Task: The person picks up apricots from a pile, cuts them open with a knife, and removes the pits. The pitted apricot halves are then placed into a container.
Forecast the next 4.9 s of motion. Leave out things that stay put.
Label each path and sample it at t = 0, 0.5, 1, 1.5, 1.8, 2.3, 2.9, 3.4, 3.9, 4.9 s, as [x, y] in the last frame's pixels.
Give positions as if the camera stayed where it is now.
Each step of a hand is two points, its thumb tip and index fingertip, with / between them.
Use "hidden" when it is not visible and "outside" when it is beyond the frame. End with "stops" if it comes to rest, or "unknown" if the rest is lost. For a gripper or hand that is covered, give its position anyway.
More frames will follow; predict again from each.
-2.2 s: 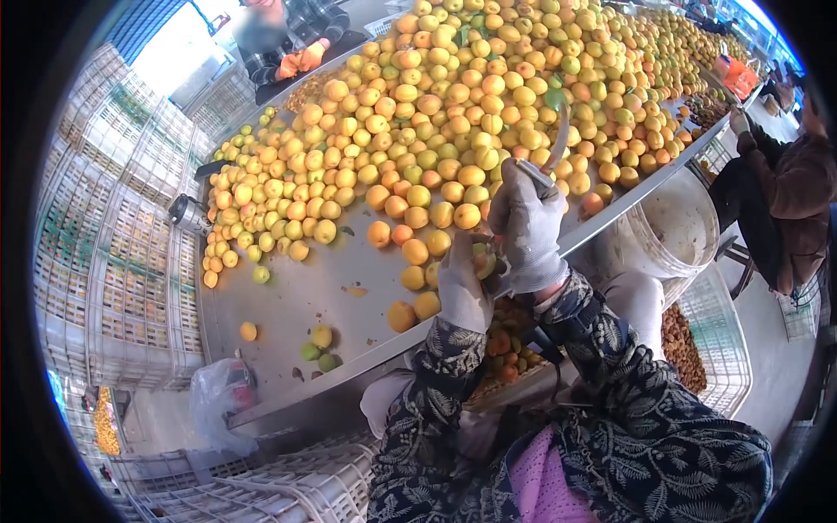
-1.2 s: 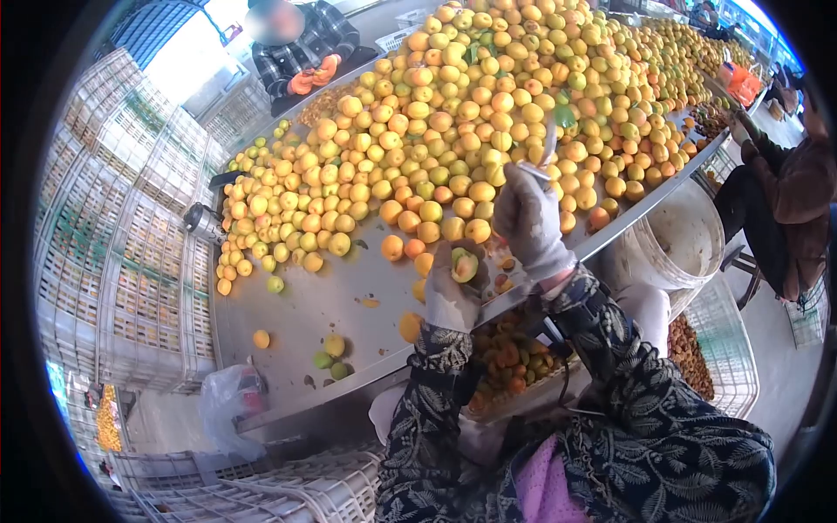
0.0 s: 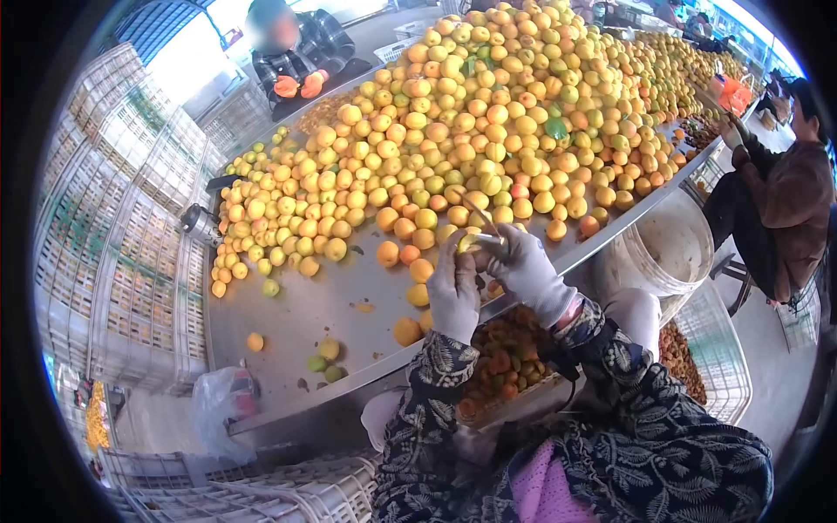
curved-blade knife: [487, 230] [471, 273] [531, 170] [485, 175] [442, 199] [479, 192] [468, 248] [481, 253] [498, 247] [521, 250]
greenish apricot half: [467, 245] [470, 257] [468, 268] [462, 265] [458, 263] [452, 260] [459, 272] [451, 267] [427, 283] [418, 323]
left hand: [466, 253]/[463, 235] [452, 251]/[466, 246] [463, 259]/[470, 240] [461, 254]/[475, 255] [462, 258]/[466, 253] [451, 251]/[455, 237] [445, 249]/[462, 250] [432, 254]/[453, 250] [419, 260]/[434, 260] [410, 300]/[418, 295]
right hand: [477, 256]/[481, 242] [486, 276]/[475, 259] [501, 189]/[494, 201] [455, 194]/[457, 189] [423, 227]/[423, 227] [462, 211]/[461, 214] [469, 276]/[462, 257] [466, 266]/[470, 249] [494, 277]/[491, 269] [515, 270]/[513, 269]

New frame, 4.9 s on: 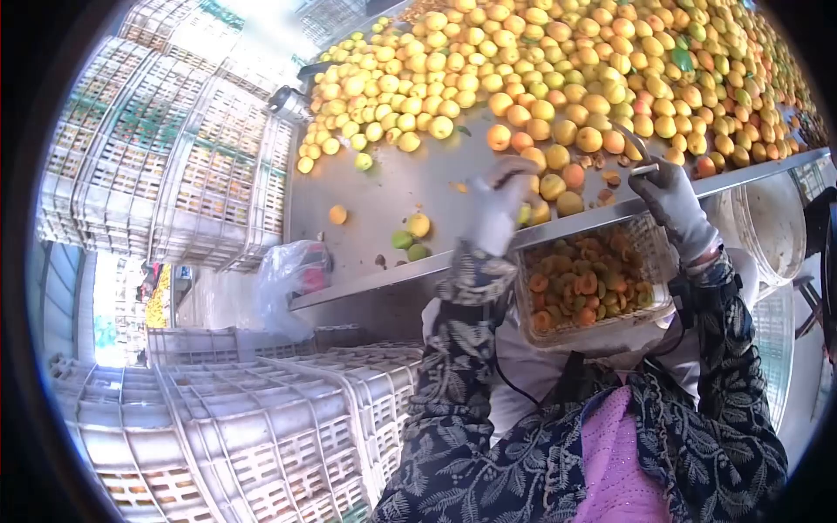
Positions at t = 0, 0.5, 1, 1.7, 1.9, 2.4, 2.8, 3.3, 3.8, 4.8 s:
curved-blade knife: [643, 160] [635, 167] [626, 173] [639, 158] [674, 149] [679, 158] [684, 163] hidden hidden [652, 162]
greenish apricot half: [521, 213] [525, 213] [528, 213] [553, 218] [618, 297] stops
yellow apricot: [417, 225] [419, 223] hidden hidden hidden [644, 179] stops
small green apricot: [402, 239] [402, 239] [402, 239] [402, 239] [402, 239] [432, 214] [566, 170] [746, 192] hidden hidden
small green apricot: [417, 251] [417, 251] [417, 251] [417, 251] [417, 251] [439, 233] [545, 195] [737, 220] [828, 222] hidden
left hand: [526, 177]/[533, 174] [417, 228]/[404, 213] [544, 200]/[539, 173] [587, 196]/[600, 197] [562, 216]/[569, 209] [447, 221]/[437, 203] [538, 145]/[570, 149] [748, 160]/[743, 185] [815, 191]/[816, 159] [558, 207]/[578, 193]
right hand: [635, 179]/[631, 178] [629, 190]/[624, 187] [616, 196]/[613, 188] [627, 182]/[624, 177] [658, 170]/[652, 163] [665, 174]/[661, 173] [671, 184]/[667, 187] [683, 185]/[669, 179] [676, 235]/[671, 219] [653, 175]/[642, 181]

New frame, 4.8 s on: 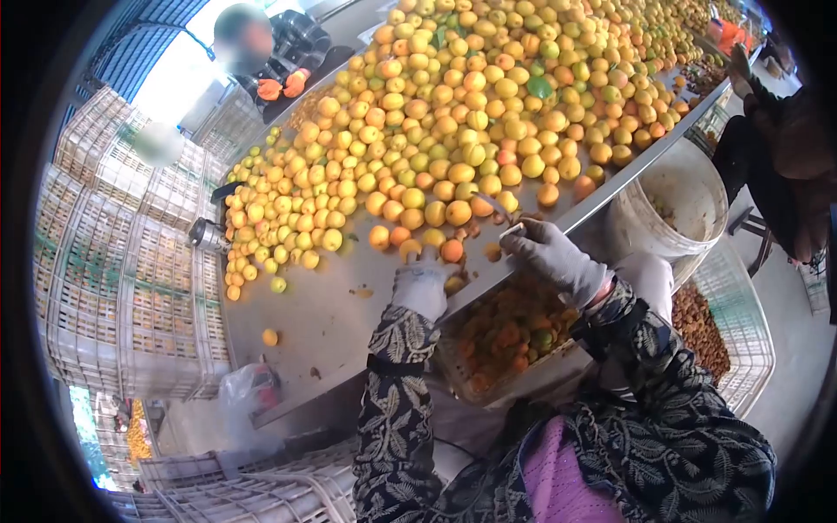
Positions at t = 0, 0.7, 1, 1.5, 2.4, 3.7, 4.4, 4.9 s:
curved-blade knife: [506, 222] [514, 215] [498, 216] [489, 223] [463, 245] [479, 263] [488, 255] [501, 210]
golden apricot: [452, 281] [485, 226] [467, 230] [471, 243] [434, 238] [440, 251] [447, 245] [453, 262]
left hand: [439, 291]/[455, 270] [471, 225]/[487, 203] [450, 224]/[473, 210] [463, 232]/[480, 224] [418, 243]/[432, 222] [438, 265]/[443, 229] [451, 254]/[444, 221] [472, 274]/[462, 249]
right hand: [508, 236]/[503, 243] [503, 233]/[499, 219] [507, 238]/[495, 235] [489, 241]/[484, 237] [461, 275]/[460, 237] [472, 274]/[462, 261] [483, 269]/[473, 281] [490, 258]/[484, 247]

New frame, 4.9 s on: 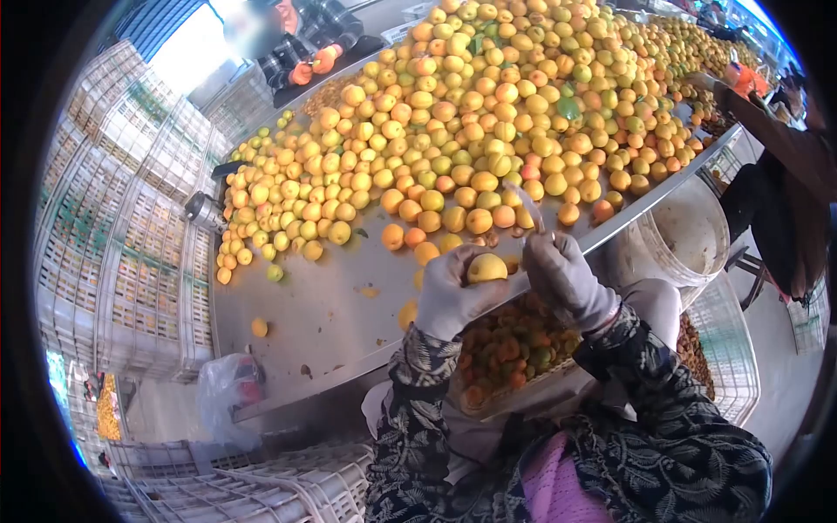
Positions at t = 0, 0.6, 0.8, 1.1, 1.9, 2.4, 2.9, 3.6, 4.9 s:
curved-blade knife: [536, 222] [530, 217] [494, 236] [549, 209] [542, 172] [481, 190] [559, 157] [466, 201] [449, 244]
golden apricot: [487, 269] [498, 266] [515, 263] [535, 258] [497, 282] [483, 295] [465, 258] hidden hidden
orange apricot: [479, 221] [479, 221] [479, 221] [479, 221] [479, 221] [479, 221] [479, 221] [454, 218] hidden
left hand: [507, 283]/[496, 257] [493, 264]/[497, 250] [491, 258]/[495, 255] [517, 266]/[527, 280] [511, 275]/[492, 257] [482, 265]/[485, 258] [462, 244]/[461, 236] [434, 239]/[446, 234] [421, 243]/[429, 242]
right hand: [521, 270]/[513, 258] [503, 231]/[506, 237] [482, 245]/[508, 249] [525, 248]/[525, 237] [498, 188]/[494, 195] [452, 216]/[457, 231] [526, 171]/[521, 176] [460, 235]/[465, 215] [460, 260]/[471, 245]

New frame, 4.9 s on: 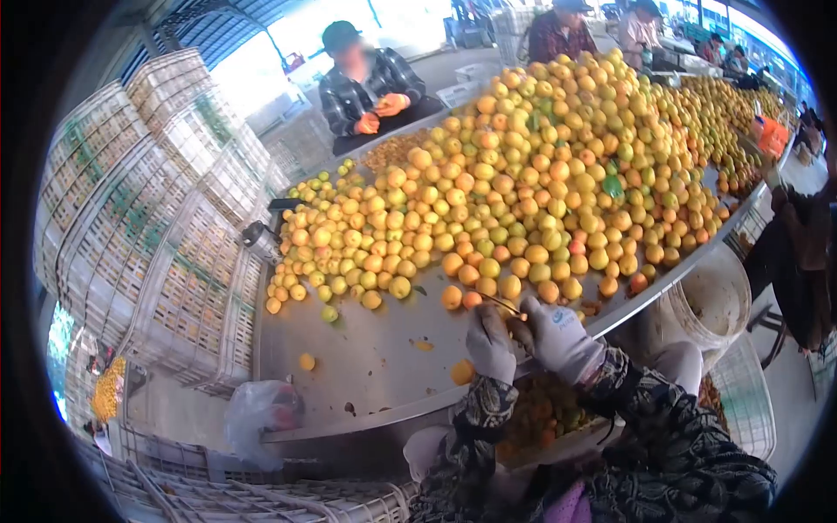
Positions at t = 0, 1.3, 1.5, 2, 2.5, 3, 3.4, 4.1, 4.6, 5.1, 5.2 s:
curved-blade knife: [510, 310] [551, 330] [557, 334] [564, 341] [569, 343] [589, 302] [571, 287] [591, 284] [603, 247] [548, 259] [543, 260]
orange apricot: hidden [526, 317] [529, 323] [536, 324] [542, 332] [533, 329] [548, 324] [576, 330] [546, 341] [537, 351] [534, 353]
left hand: [488, 307]/[491, 306] [532, 330]/[537, 307] [533, 325]/[535, 306] [537, 324]/[541, 307] [551, 340]/[547, 319] [548, 327]/[543, 317] [553, 328]/[544, 308] [569, 337]/[569, 344] [554, 332]/[549, 314] [543, 337]/[537, 324] [546, 340]/[540, 326]
right hand: [519, 323]/[528, 312] [543, 341]/[537, 322] [548, 345]/[541, 330] [553, 352]/[544, 334] [560, 353]/[547, 361] [557, 332]/[558, 320] [554, 302]/[551, 307] [564, 324]/[567, 307] [574, 260]/[568, 268] [526, 274]/[527, 284] [525, 283]/[532, 296]

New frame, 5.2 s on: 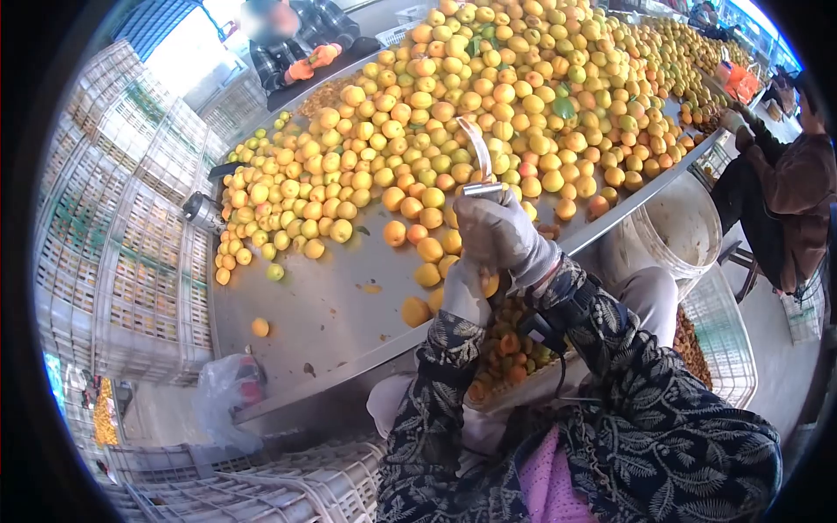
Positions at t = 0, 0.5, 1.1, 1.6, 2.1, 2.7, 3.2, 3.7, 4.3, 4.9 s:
curved-blade knife: [484, 174] [571, 139] [528, 228] [528, 201] [503, 229] [516, 208] [495, 229] [489, 237] [482, 254] [500, 246]
yellow apricot: [533, 244] [533, 244] [521, 241] [510, 238] [478, 247] [491, 248] [471, 245] [470, 252] [454, 246] [475, 233]
orange apricot: [488, 284] [479, 252] [505, 279] hidden hidden hidden hidden hidden hidden hidden
left hand: [500, 269]/[492, 253] [483, 242]/[486, 233] [494, 243]/[506, 256] [498, 249]/[486, 218] [473, 260]/[471, 225] [499, 264]/[489, 229] [475, 265]/[479, 227] [481, 275]/[481, 237] [458, 263]/[463, 232] [450, 238]/[478, 221]
right hand: [464, 202]/[475, 216] [543, 150]/[537, 162] [530, 248]/[544, 232] [522, 222]/[523, 249] [515, 247]/[494, 248] [507, 237]/[500, 232] [505, 241]/[492, 246] [488, 256]/[488, 249] [485, 271]/[481, 243] [494, 263]/[491, 241]

